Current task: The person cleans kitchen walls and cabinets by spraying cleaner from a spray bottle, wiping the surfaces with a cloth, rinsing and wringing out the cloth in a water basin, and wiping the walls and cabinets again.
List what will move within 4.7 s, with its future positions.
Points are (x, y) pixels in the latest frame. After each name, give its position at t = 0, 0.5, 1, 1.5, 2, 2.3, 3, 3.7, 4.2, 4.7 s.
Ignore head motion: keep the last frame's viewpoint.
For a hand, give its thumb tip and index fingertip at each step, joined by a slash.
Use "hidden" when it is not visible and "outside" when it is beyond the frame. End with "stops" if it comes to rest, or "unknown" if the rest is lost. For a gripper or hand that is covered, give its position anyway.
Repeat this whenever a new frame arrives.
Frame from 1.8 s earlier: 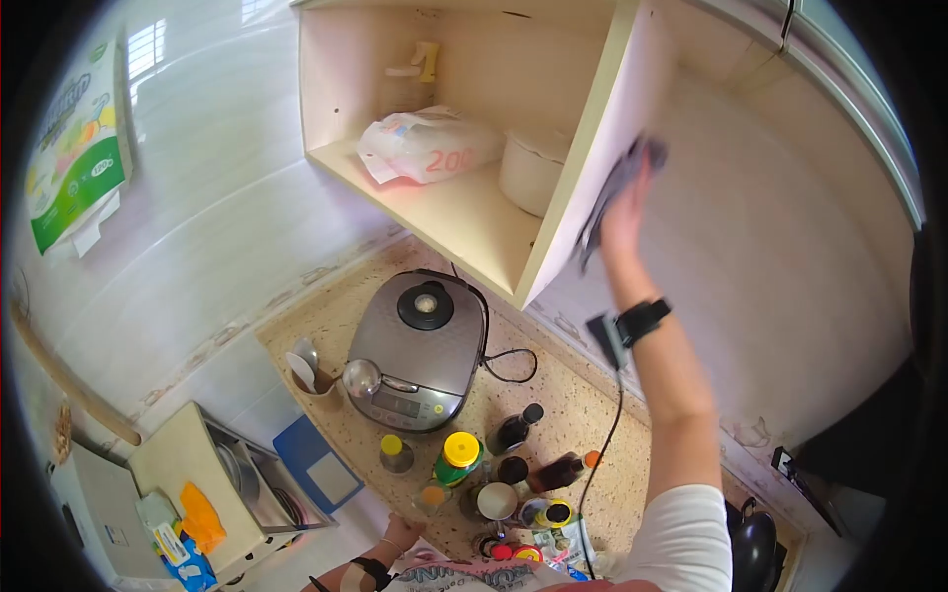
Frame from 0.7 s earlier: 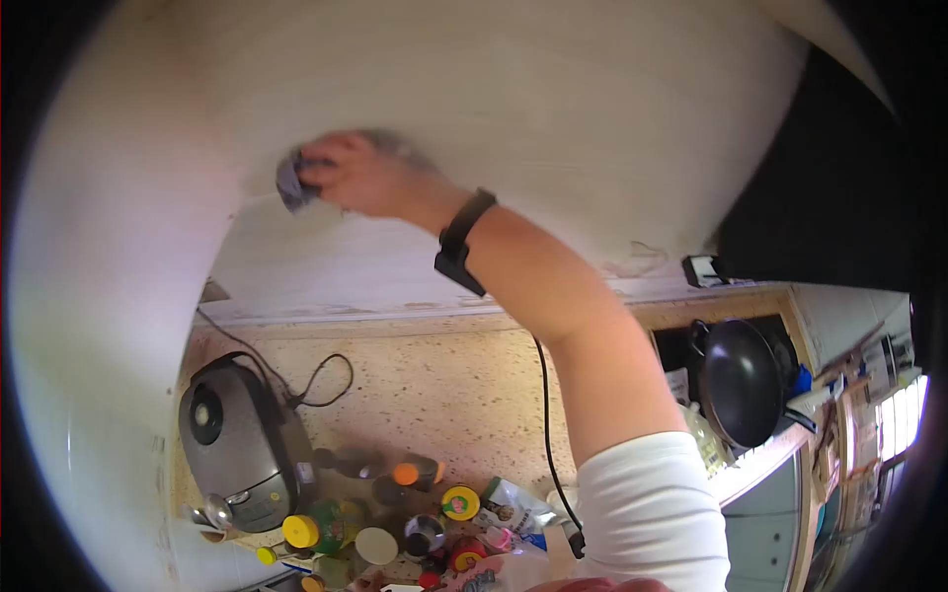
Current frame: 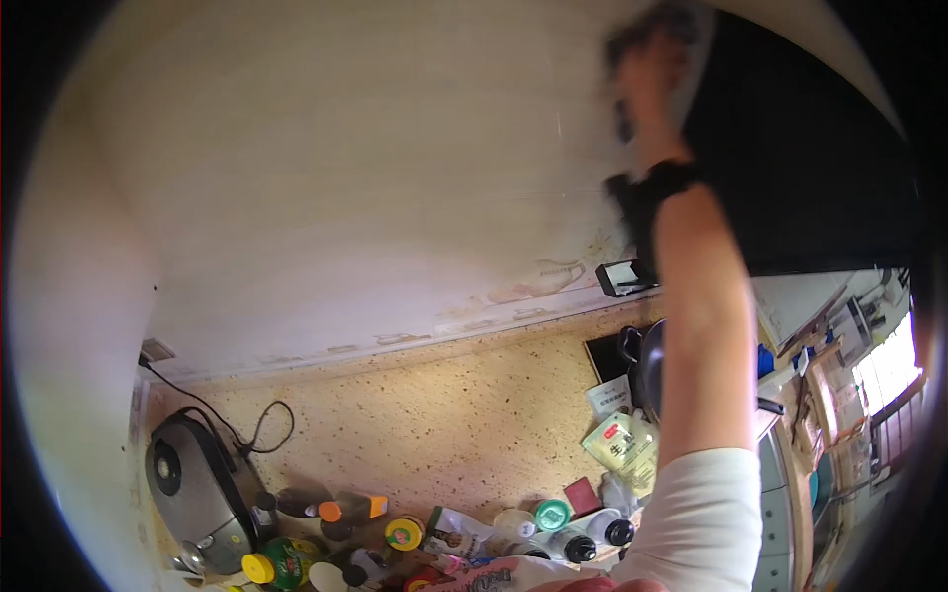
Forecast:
gray cleaning cloth: (643, 47) (399, 257) (568, 280) (476, 215) (392, 319) (379, 49) (244, 365) (540, 335) (475, 295) (594, 310)
left hand: (349, 575)/(347, 572) outside outside outside outside outside outside outside outside outside
right hand: (623, 47)/(652, 27) (420, 272)/(417, 247) (564, 281)/(588, 264) (451, 221)/(482, 190) (404, 327)/(395, 321) (376, 42)/(355, 17) (263, 375)/(249, 373) (558, 342)/(547, 325) (468, 312)/(476, 295) (571, 317)/(589, 309)

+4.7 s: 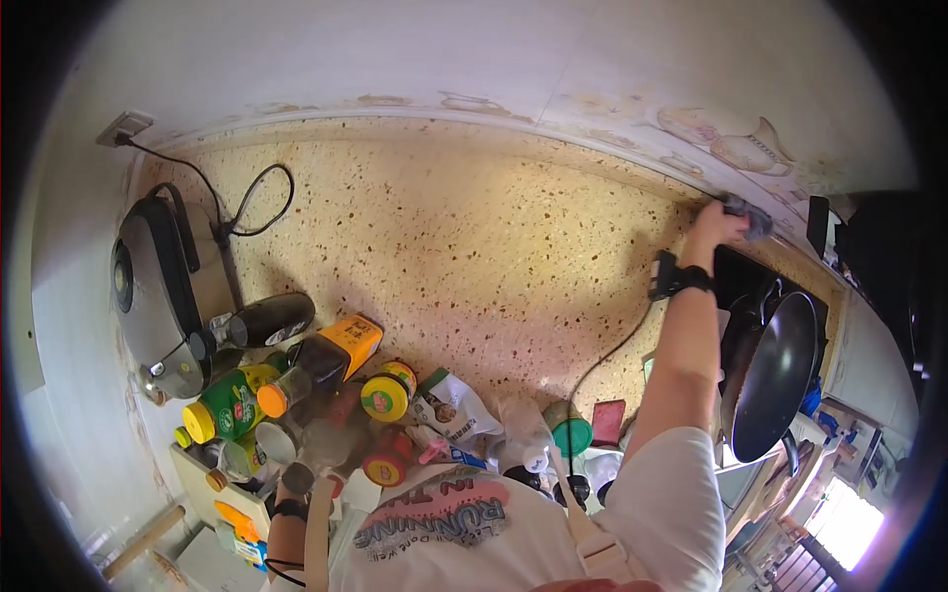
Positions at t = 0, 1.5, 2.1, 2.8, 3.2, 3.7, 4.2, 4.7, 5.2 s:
gray cleaning cloth: (745, 218) (412, 246) (284, 203) (443, 315) (445, 285) (531, 211) (644, 299) (711, 228) (552, 145)
left hand: (301, 454)/(300, 445) (306, 438)/(315, 435) (307, 438)/(317, 438) (303, 439)/(313, 441) (310, 442)/(314, 437) (308, 431)/(307, 423) (306, 441)/(304, 431) stops
right hand: (716, 204)/(739, 210) (439, 249)/(407, 243) (296, 227)/(281, 201) (464, 330)/(438, 329) (465, 287)/(445, 275) (546, 209)/(523, 189) (637, 321)/(659, 274) (725, 229)/(737, 221) (567, 149)/(580, 139)

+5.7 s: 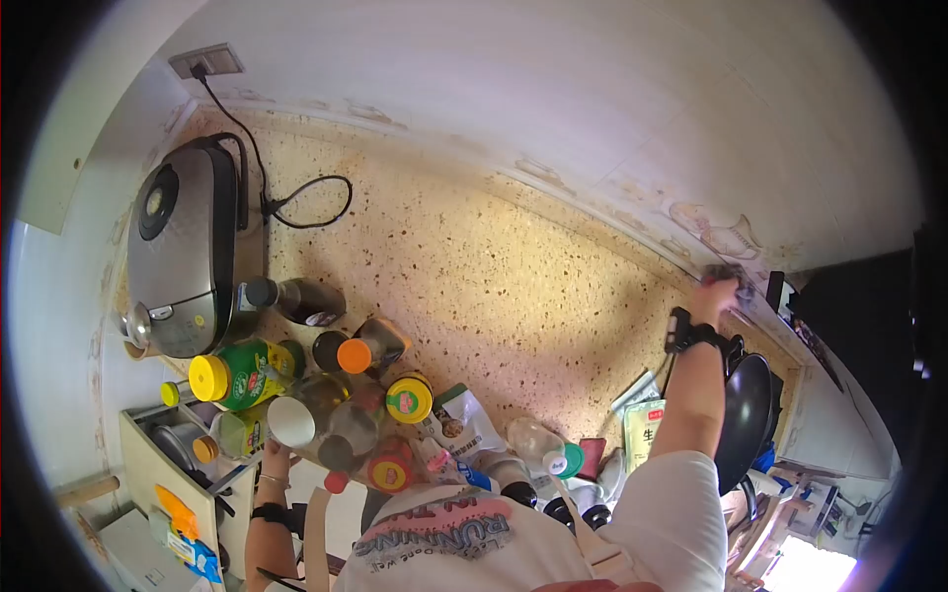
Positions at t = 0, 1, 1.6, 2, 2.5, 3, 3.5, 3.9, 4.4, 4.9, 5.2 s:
gray cleaning cloth: (726, 281) (709, 233) (660, 168) (758, 79) (805, 96) (625, 183) hidden (818, 556) outside outside outside
left hand: (288, 441)/(283, 437) (286, 438)/(284, 434) (290, 435)/(286, 434) (289, 435)/(287, 433) (290, 432)/(286, 434) (290, 434)/(288, 437) (285, 436)/(298, 431) (393, 530)/(402, 520) (496, 560)/(493, 545) (612, 567)/(607, 556) (665, 579)/(661, 571)
right hand: (722, 278)/(725, 278) (703, 236)/(722, 238) (674, 178)/(697, 157) (751, 114)/(755, 90) (815, 141)/(824, 104) (642, 187)/(621, 177) unknown

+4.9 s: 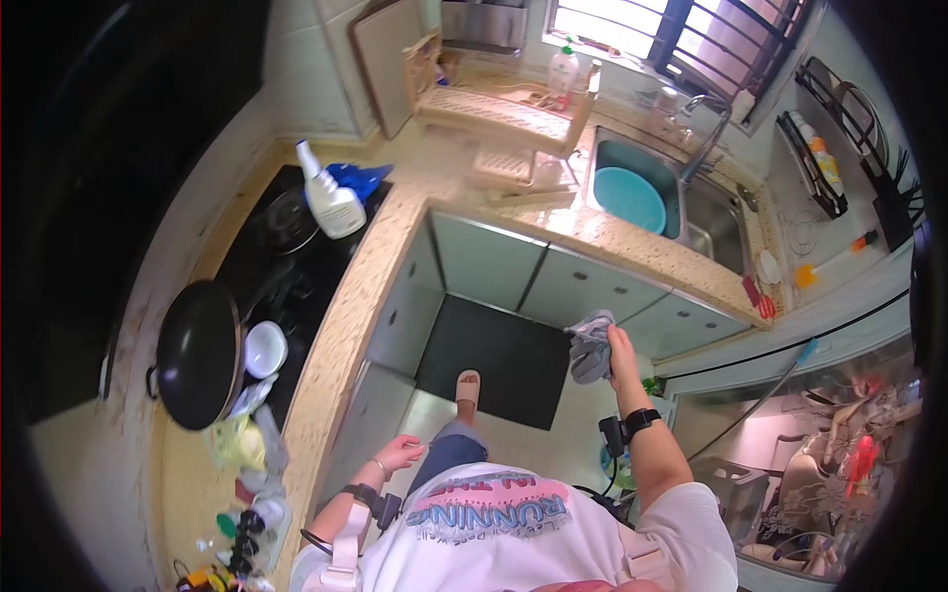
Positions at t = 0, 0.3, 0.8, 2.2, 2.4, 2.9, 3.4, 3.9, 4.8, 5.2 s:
gray cleaning cloth: (590, 348) (642, 240) (615, 197) (623, 210) (629, 192) (623, 205) (622, 204) (627, 191) (629, 186) (620, 211)
left hand: (426, 445)/(422, 440) (509, 320)/(506, 319) (637, 192)/(634, 200) (615, 190)/(613, 212) (614, 177)/(630, 198) (616, 201)/(607, 210) (622, 201)/(629, 212) (627, 188)/(630, 199) (615, 180)/(602, 177) (610, 218)/(604, 213)
right hand: (614, 325)/(603, 326) (658, 227)/(651, 227) (628, 211)/(626, 195) (625, 213)/(626, 204) (630, 173)/(627, 177) (626, 185)/(629, 187) (620, 207)/(618, 208) (630, 167)/(629, 175) (642, 192)/(636, 181) (628, 229)/(619, 210)

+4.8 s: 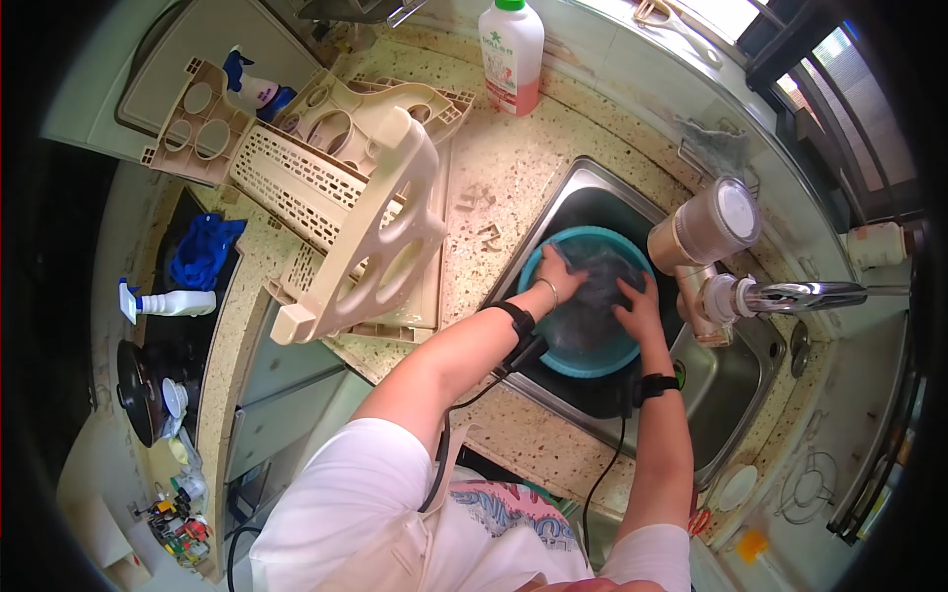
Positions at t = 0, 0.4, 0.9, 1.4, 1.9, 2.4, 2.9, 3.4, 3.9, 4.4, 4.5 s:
gray cleaning cloth: (600, 289) (580, 306) (581, 310) (601, 324) (604, 352) (586, 362) (582, 366) (608, 424) (617, 393) (586, 372) (589, 372)
left hand: (578, 272)/(563, 252) (553, 317)/(557, 296) (588, 298)/(572, 309) (587, 305)/(591, 305) (611, 352)/(604, 340) (605, 399)/(607, 389) (599, 392)/(595, 383) (598, 400)/(633, 442) (630, 407)/(623, 408) (602, 385)/(592, 368) (600, 382)/(592, 365)
right hand: (616, 308)/(620, 280) (573, 343)/(583, 299) (587, 326)/(591, 310) (621, 307)/(618, 304) (633, 325)/(622, 313) (579, 353)/(574, 332) (584, 342)/(581, 321) (675, 399)/(625, 357) (614, 357)/(598, 344) (591, 335)/(586, 317) (594, 337)/(589, 322)

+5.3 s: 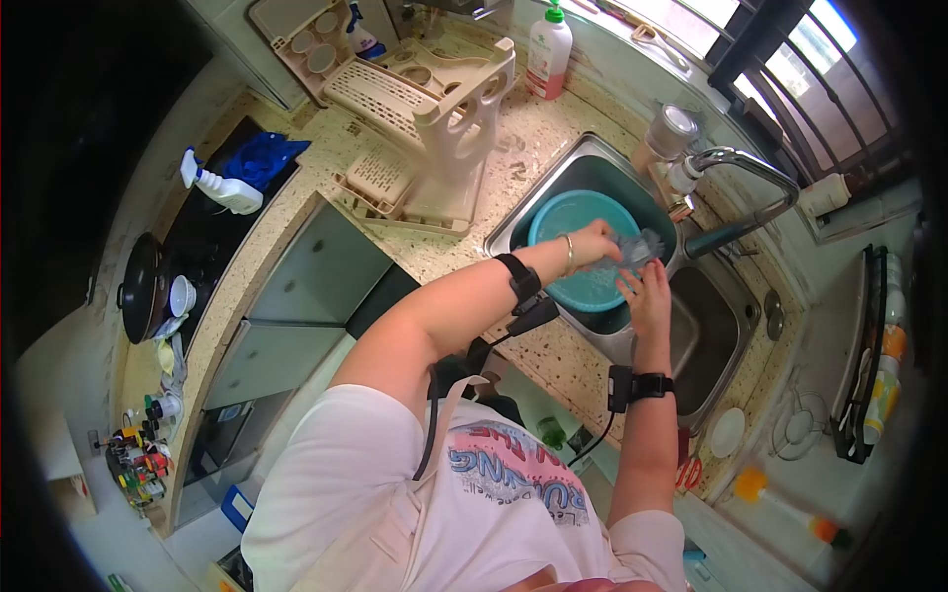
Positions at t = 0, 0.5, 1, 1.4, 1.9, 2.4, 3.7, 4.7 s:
gray cleaning cloth: (638, 252) (585, 306) (197, 440) (189, 502) (140, 470) (72, 417) (80, 406) (50, 338)
left hand: (621, 263)/(611, 244) (579, 317)/(574, 295) (183, 438)/(185, 432) (170, 513)/(167, 511) (120, 493)/(109, 478) (109, 498)/(107, 480) (155, 478)/(153, 475) (174, 477)/(172, 477)
right hand: (647, 265)/(645, 256) (601, 287)/(588, 266) (259, 409)/(261, 405) (188, 485)/(194, 484) (135, 469)/(140, 473) (65, 417)/(66, 407) (81, 412)/(81, 413) (58, 352)/(55, 351)

